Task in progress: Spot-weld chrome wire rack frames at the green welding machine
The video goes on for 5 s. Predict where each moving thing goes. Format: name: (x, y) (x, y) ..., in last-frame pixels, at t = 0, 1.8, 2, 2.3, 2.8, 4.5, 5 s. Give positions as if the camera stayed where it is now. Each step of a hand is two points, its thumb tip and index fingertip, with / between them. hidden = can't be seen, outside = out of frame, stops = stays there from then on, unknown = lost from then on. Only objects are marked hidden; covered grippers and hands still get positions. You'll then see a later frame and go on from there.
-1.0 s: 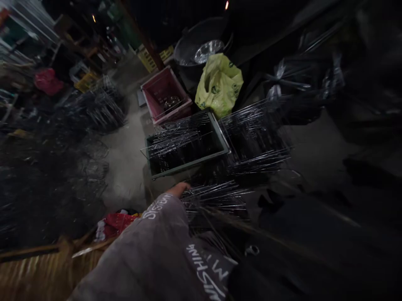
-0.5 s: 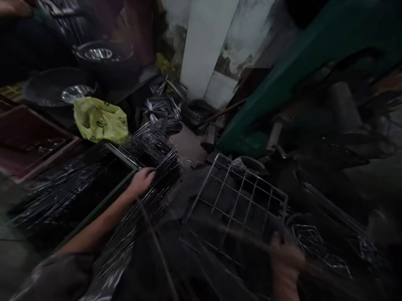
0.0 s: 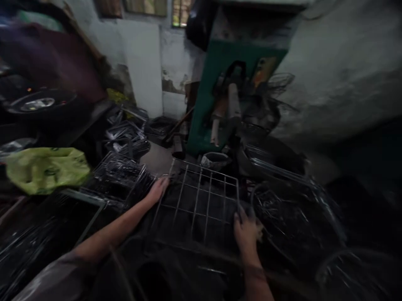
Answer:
chrome wire grid rack: (196, 209) (201, 205) (201, 199) (202, 197) stops
small bent wire bracket: hidden hidden hidden hidden (212, 180) (207, 173) (207, 173)
left hand: (169, 175)/(172, 176) (181, 168)/(181, 170) (181, 169)/(181, 170) (181, 170)/(182, 171) (178, 170)/(180, 171) stops
right hand: (237, 213)/(238, 206) (285, 208)/(287, 208) unknown

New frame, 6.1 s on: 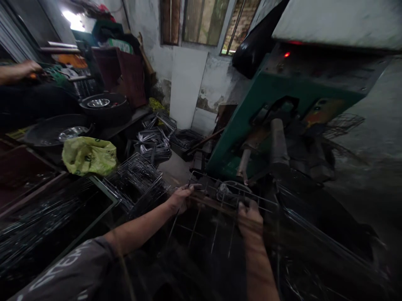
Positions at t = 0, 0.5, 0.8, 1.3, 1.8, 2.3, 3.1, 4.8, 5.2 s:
chrome wire grid rack: (221, 224) (226, 221) (226, 220) (227, 221) (233, 221) (242, 219) (247, 229) (249, 261) (240, 250)
small bent wire bracket: (235, 194) (236, 191) (236, 190) (237, 191) (237, 195) (238, 196) (241, 197) (265, 229) (253, 218)
left hand: (194, 187)/(200, 186) (199, 182)/(204, 182) (200, 182)/(205, 181) (199, 181)/(205, 180) (205, 186)/(210, 187) (220, 185)/(224, 188) (221, 190)/(227, 194) (218, 208)/(223, 219) (215, 205)/(220, 217)
right hand: (242, 203)/(243, 200) (244, 196)/(245, 194) (245, 195)/(246, 193) (244, 195)/(245, 192) (234, 197)/(254, 198) unknown

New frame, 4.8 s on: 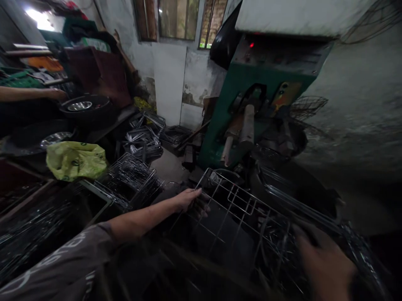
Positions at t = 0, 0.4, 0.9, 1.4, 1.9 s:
chrome wire grid rack: (229, 227) (222, 221) (224, 219) (221, 208) (223, 206)
small bent wire bracket: (241, 200) (232, 193) (231, 188) (229, 176) (229, 175)
left hand: (202, 189)/(207, 198) (198, 187)/(205, 197) (197, 185)/(205, 195) (199, 175)/(207, 183) (199, 175)/(208, 184)
right hand: (283, 215)/(279, 213) (238, 192)/(237, 189) (238, 188)/(237, 185) (238, 177)/(235, 173) (237, 175)/(235, 173)

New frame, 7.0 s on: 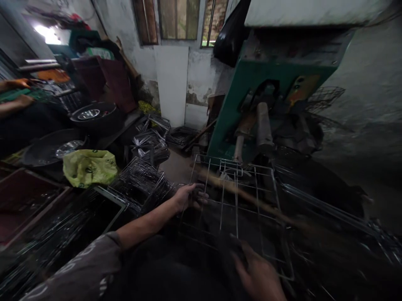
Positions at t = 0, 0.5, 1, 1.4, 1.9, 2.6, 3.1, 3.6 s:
chrome wire grid rack: (234, 209) (235, 211) (235, 209) (239, 202) (243, 199) (242, 198) (244, 197) (244, 173)
small bent wire bracket: (231, 171) (231, 169) (235, 167) (240, 162) (243, 161) (243, 162) (243, 161) (240, 143)
left hand: (196, 184)/(203, 186) (196, 184)/(204, 186) (198, 180)/(204, 182) (204, 172)/(210, 175) (207, 172)/(212, 174) (208, 173)/(214, 175) (208, 173)/(213, 175) (208, 160)/(215, 160)
right hand: (236, 253)/(230, 241) (237, 256)/(224, 235) (236, 256)/(224, 237) (236, 240)/(227, 224) (239, 236)/(230, 222) (241, 238)/(232, 224) (244, 238)/(234, 223) (261, 210)/(258, 202)

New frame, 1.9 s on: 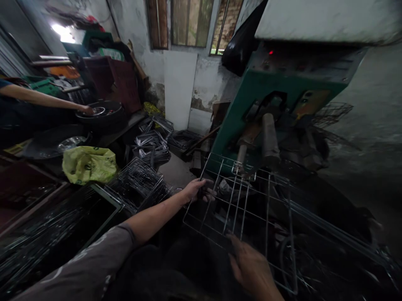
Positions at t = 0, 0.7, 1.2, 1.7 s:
chrome wire grid rack: (242, 213) (241, 212) (243, 211) (244, 185)
small bent wire bracket: (244, 172) (245, 173) (244, 172) (242, 154)
left hand: (206, 180)/(212, 183) (207, 182)/(213, 185) (207, 181)/(212, 184) (208, 168)/(215, 169)
right hand: (235, 253)/(227, 237) (237, 256)/(228, 240) (240, 255)/(231, 238) (260, 227)/(258, 218)

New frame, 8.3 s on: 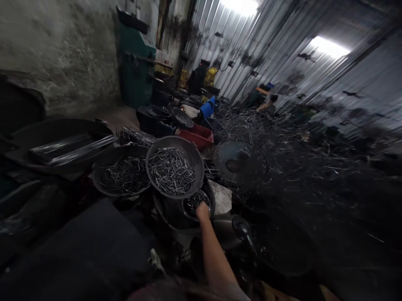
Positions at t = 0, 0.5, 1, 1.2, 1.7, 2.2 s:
right hand: (197, 203)/(198, 204) (120, 209)/(122, 207) outside/(18, 211) outside outside outside

